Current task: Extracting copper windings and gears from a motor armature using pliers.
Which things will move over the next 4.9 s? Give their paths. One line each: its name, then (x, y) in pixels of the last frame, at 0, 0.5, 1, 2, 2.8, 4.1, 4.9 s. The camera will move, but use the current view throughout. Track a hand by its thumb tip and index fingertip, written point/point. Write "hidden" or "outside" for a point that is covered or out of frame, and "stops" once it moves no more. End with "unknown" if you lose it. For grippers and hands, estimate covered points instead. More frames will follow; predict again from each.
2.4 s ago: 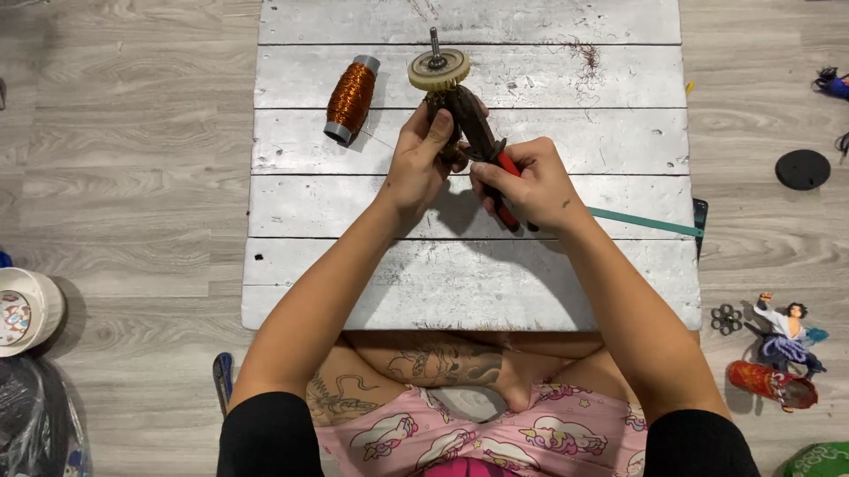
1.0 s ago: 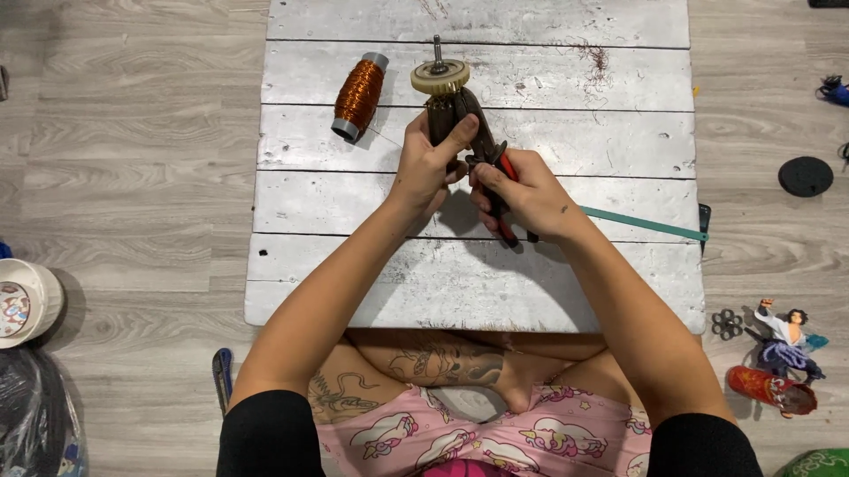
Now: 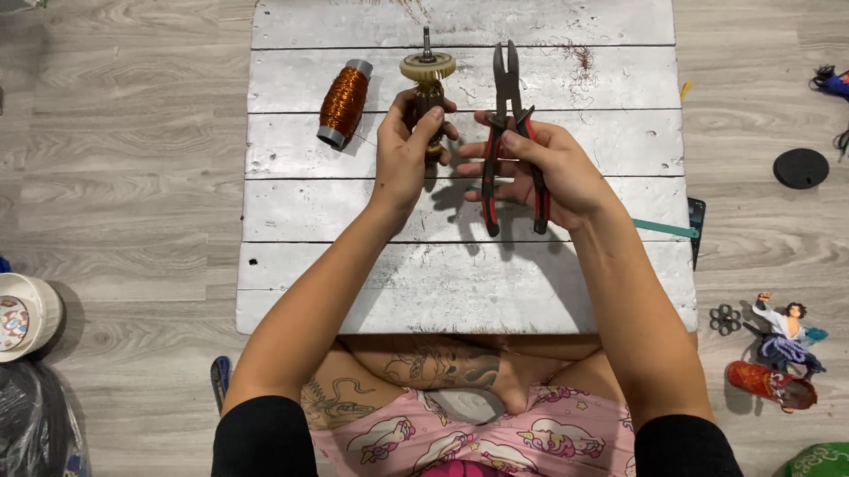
motor armature with cream plastic gear: (428, 105) (430, 107) (437, 110) (443, 115) (449, 114) (450, 114) (447, 125)
red and black handled cutting pliers: (511, 133) (522, 121) (511, 137) (504, 142) (501, 156) (496, 164) (496, 169)
left hand: (438, 111)/(437, 92) (432, 110)/(433, 95) (454, 120)/(429, 97) (459, 126)/(431, 104) (445, 120)/(451, 104) (437, 112)/(466, 124) (463, 127)/(464, 138)
right hand: (506, 136)/(478, 118) (511, 138)/(514, 81) (511, 157)/(519, 86) (505, 160)/(507, 107) (484, 168)/(470, 161) (471, 173)/(473, 180) (470, 172)/(474, 198)

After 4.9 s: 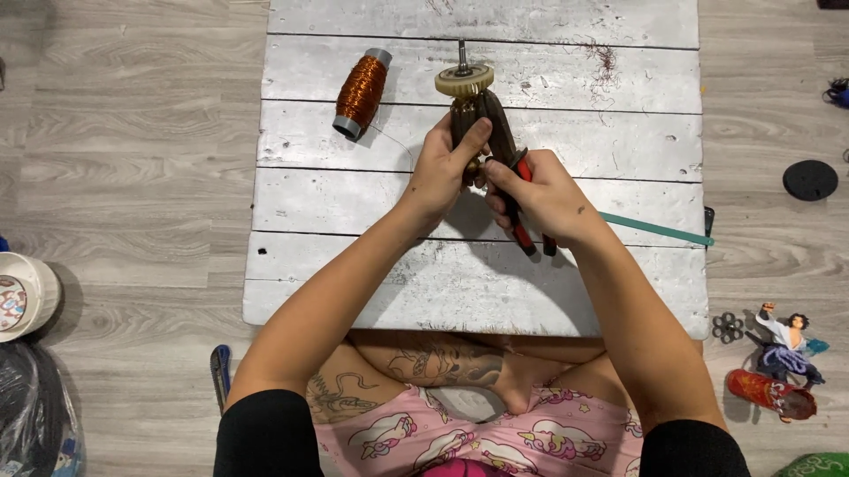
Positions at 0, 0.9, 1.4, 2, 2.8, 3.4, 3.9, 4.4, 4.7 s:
red and black handled cutting pliers: (515, 166) (533, 151) (529, 153) (525, 157) (526, 157) (532, 151) stops
left hand: (484, 121)/(483, 132) (480, 116)/(488, 106) (498, 125)/(483, 109) (483, 124)/(493, 117) (467, 116)/(493, 118) (478, 120)/(488, 104) (491, 129)/(485, 100) (494, 126)/(477, 103) (497, 131)/(480, 106)
right hand: (487, 167)/(490, 195) (517, 165)/(521, 114) (529, 174)/(533, 97) (511, 160)/(512, 167) (499, 162)/(508, 188) (513, 157)/(518, 123) (515, 156)/(521, 93) (517, 154)/(517, 116) (517, 162)/(516, 128)

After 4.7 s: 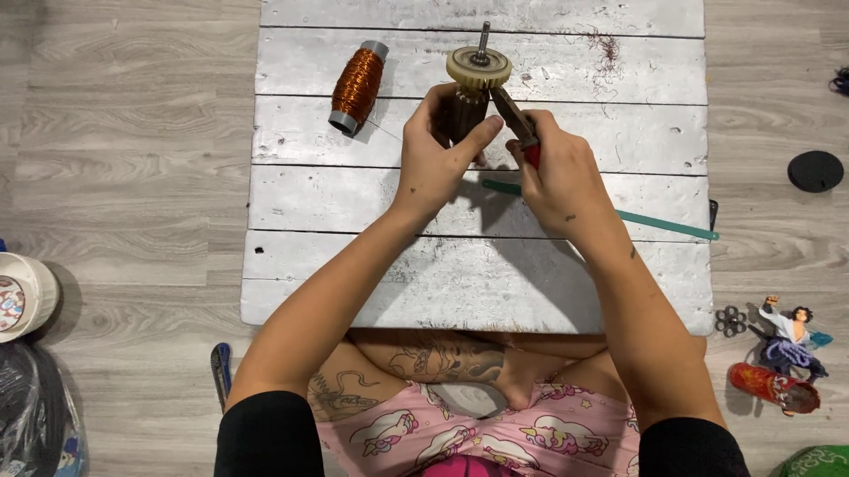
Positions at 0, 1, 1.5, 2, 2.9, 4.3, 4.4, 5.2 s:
left hand: (496, 124)/(479, 97) (459, 105)/(489, 113) (461, 104)/(483, 104) (479, 114)/(484, 111) (466, 107)/(479, 122) (473, 116)/(450, 103) (481, 124)/(452, 94) (489, 123)/(457, 92)
right hand: (517, 156)/(516, 120) (501, 144)/(497, 117) (514, 137)/(511, 114) (509, 143)/(512, 117) (521, 142)/(516, 111) (514, 150)/(512, 88) (519, 158)/(527, 76) (517, 161)/(537, 72)

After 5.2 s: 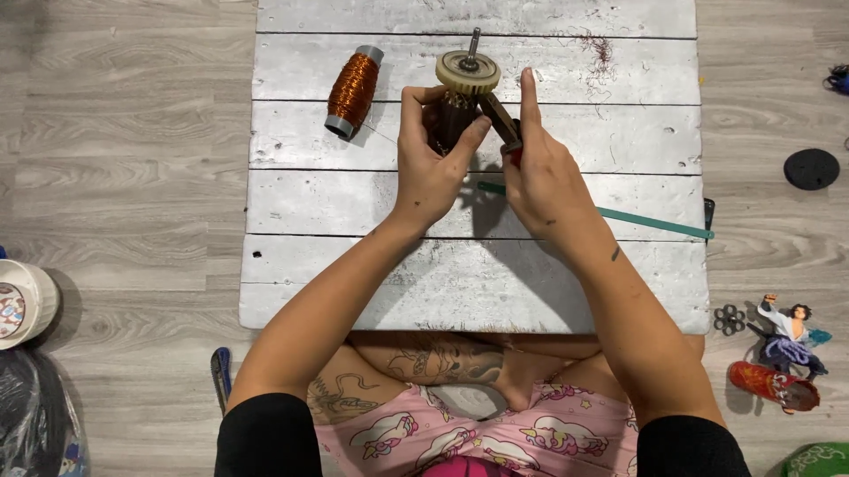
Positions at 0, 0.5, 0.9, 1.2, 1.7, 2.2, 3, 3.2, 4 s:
motor armature with cream plastic gear: (458, 109) (457, 114) (463, 118) (464, 119) (466, 128) (475, 130) (438, 111) (449, 118) (432, 122)
red and black handled cutting pliers: (515, 148) (517, 152) (520, 155) (522, 155) (524, 157) (531, 160) (543, 148) (552, 116) (565, 115)
left hand: (484, 122)/(453, 93) (485, 108)/(477, 131) (476, 111)/(478, 140) (472, 113)/(481, 140) (457, 109)/(480, 147) (460, 111)/(487, 155) (444, 103)/(465, 118) (468, 118)/(476, 126) (423, 122)/(465, 129)
right hand: (512, 160)/(530, 73) (510, 155)/(512, 164) (500, 153)/(517, 169) (498, 151)/(517, 169) (511, 164)/(515, 172) (515, 165)/(516, 172) (516, 138)/(529, 152) (545, 122)/(555, 97) (557, 133)/(572, 56)

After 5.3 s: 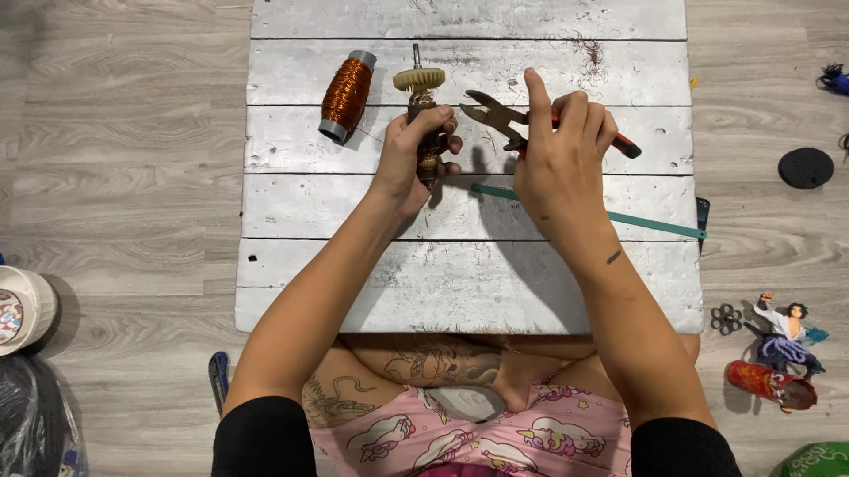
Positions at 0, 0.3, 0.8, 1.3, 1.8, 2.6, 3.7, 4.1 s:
motor armature with cream plastic gear: (423, 115) (424, 114) (417, 114) (421, 111) (441, 127) stops
red and black handled cutting pliers: (535, 133) (528, 139) (521, 146) (545, 132) (523, 148) (512, 167) (516, 160) (516, 161)
left hand: (446, 111)/(449, 120) (454, 118)/(453, 116) (455, 126)/(443, 118) (438, 117)/(444, 110) (439, 134)/(455, 149) (445, 151)/(455, 155) (449, 143)/(454, 146) (455, 142)/(461, 149)
right hand: (544, 138)/(530, 72) (536, 141)/(517, 80) (530, 145)/(514, 80) (546, 142)/(543, 85) (531, 161)/(519, 125) (515, 176)/(497, 134) (519, 178)/(501, 141) (519, 178)/(504, 142)

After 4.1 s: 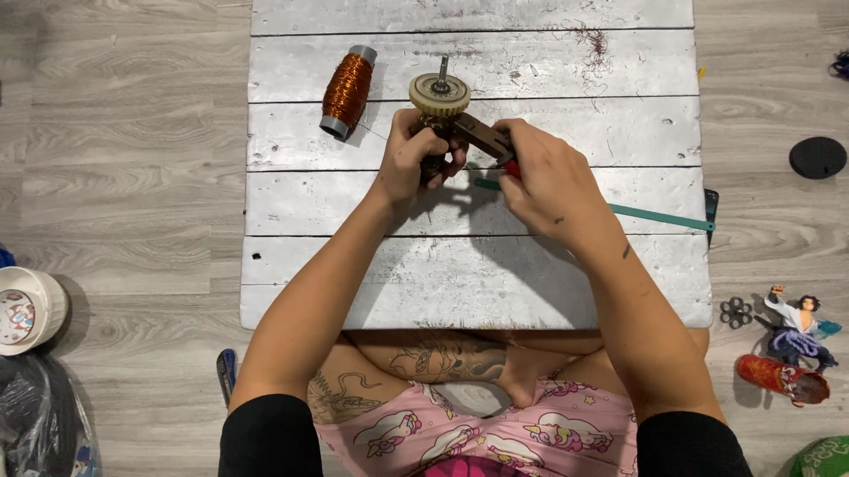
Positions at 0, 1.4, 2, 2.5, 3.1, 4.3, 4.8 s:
motor armature with cream plastic gear: (435, 127) (433, 130) (437, 128) (454, 111) (440, 104) (423, 96) (429, 94)
red and black handled cutting pliers: (512, 156) (506, 152) (504, 159) (511, 156) (507, 163) (491, 174) (494, 175)
left hand: (447, 139)/(454, 146) (436, 147)/(446, 150) (444, 143)/(444, 133) (464, 124)/(481, 103) (463, 110)/(452, 101) (442, 105)/(417, 96) (440, 112)/(415, 97)
right hand: (516, 174)/(499, 137) (509, 181)/(493, 123) (504, 181)/(493, 140) (509, 170)/(510, 172) (505, 179)/(507, 184) (489, 189)/(490, 186) (492, 190)/(496, 182)

